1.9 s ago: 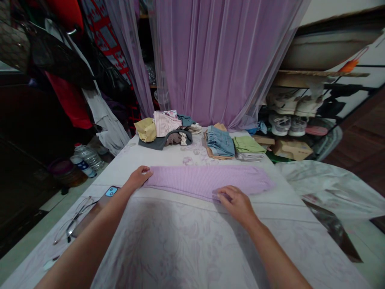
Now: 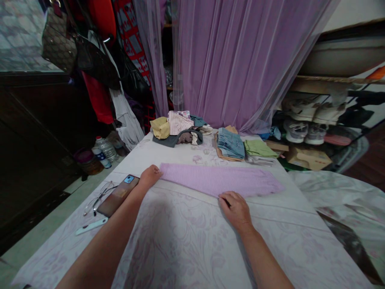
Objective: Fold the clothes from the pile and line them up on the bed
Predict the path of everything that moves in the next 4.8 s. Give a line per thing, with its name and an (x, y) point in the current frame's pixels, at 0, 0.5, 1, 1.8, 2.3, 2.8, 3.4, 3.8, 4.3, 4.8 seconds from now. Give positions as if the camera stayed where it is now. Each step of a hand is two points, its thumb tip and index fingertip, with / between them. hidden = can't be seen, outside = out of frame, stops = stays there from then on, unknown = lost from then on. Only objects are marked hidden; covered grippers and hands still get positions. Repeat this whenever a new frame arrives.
lilac ribbed leggings: (220, 180) (221, 179) (215, 179) (214, 180) (215, 181) (214, 180) stops
left hand: (161, 173)/(158, 172) (164, 168)/(160, 169) (162, 167)/(159, 157) (181, 177)/(179, 167) (183, 177)/(179, 167) (182, 177)/(180, 168) (237, 207)/(239, 198) (236, 201)/(237, 198) stops
right hand: (221, 198)/(218, 198) (223, 197)/(219, 198) (230, 197)/(223, 195) (231, 200)/(224, 198) (242, 199)/(235, 195) (242, 200)/(235, 196) (270, 196)/(265, 189) (275, 183)/(278, 187) (275, 184)/(280, 181) (263, 192)/(260, 195)

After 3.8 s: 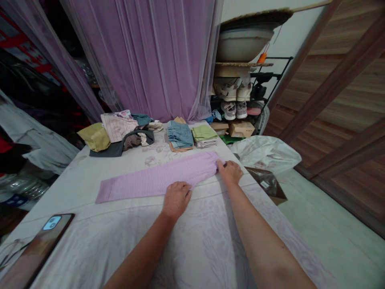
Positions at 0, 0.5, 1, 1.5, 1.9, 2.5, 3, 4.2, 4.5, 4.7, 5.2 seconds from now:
left hand: (191, 191)/(192, 188) (189, 191)/(191, 190) (189, 192)/(190, 191) (190, 190)/(191, 191) (168, 175)/(166, 166) (159, 172)/(161, 166) (132, 179)/(125, 179) (98, 195)/(109, 188) (91, 199)/(107, 190) (118, 191)/(129, 183) (174, 196)/(178, 187)
right hand: (219, 161)/(223, 163) (219, 162)/(223, 158) (211, 173)/(211, 176) (203, 162)/(200, 160) (191, 169)/(191, 161) (209, 155)/(204, 152) (216, 153)/(212, 153) (225, 186)/(217, 182) (227, 186)/(218, 183) (215, 187)/(208, 180) (224, 186)/(216, 181)

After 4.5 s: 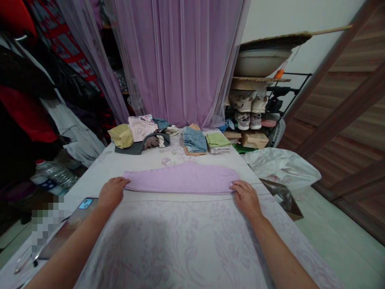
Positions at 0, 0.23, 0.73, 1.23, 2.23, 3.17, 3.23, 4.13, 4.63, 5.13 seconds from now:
left hand: (117, 187)/(129, 182) (140, 183)/(148, 178) (188, 196)/(191, 188) stops
right hand: (239, 193)/(230, 188) (228, 191)/(221, 185) (236, 192)/(229, 186) (240, 182)/(239, 184) (234, 178)/(236, 180) (235, 181)/(237, 182) (235, 181)/(237, 180) (239, 181)/(239, 179) (241, 182)/(241, 178) (213, 192)/(211, 191)

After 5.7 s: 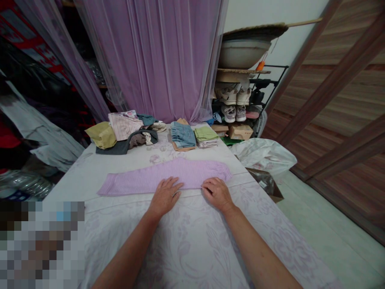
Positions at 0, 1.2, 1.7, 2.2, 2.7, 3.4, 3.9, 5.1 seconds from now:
left hand: (178, 192)/(183, 184) (176, 191)/(179, 185) (175, 191)/(176, 188) (175, 190)/(176, 188) (175, 190)/(176, 188) (174, 188)/(176, 183) (176, 184)/(176, 181) (177, 190)/(179, 188)
right hand: (204, 187)/(201, 188) (203, 187)/(202, 189) (203, 186)/(201, 188) (202, 186)/(201, 187) (203, 186)/(201, 187) (204, 180)/(202, 180) (203, 185)/(200, 183) (202, 188)/(200, 189)

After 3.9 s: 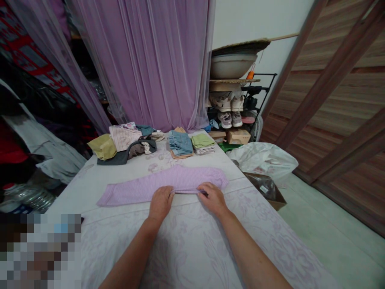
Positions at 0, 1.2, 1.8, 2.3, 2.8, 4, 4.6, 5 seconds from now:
left hand: (173, 192)/(174, 189) (175, 198)/(177, 196) (176, 199)/(179, 192) (180, 205)/(180, 190) stops
right hand: (201, 192)/(197, 191) (200, 195)/(197, 197) (200, 196)/(197, 196) (203, 193)/(200, 196) (203, 193)/(200, 195) (222, 178)/(221, 179) (215, 180)/(219, 180) (219, 169)/(218, 170)

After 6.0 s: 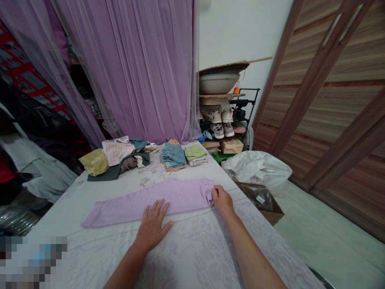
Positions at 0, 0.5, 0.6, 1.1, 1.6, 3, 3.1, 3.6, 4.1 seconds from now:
lilac ribbed leggings: (156, 196) (156, 195) (156, 196) (156, 196) (157, 195) (164, 200) stops
right hand: (214, 188)/(212, 189) (217, 190)/(217, 187) (217, 190)/(217, 187) (184, 198)/(182, 188) (193, 197)/(193, 188) stops

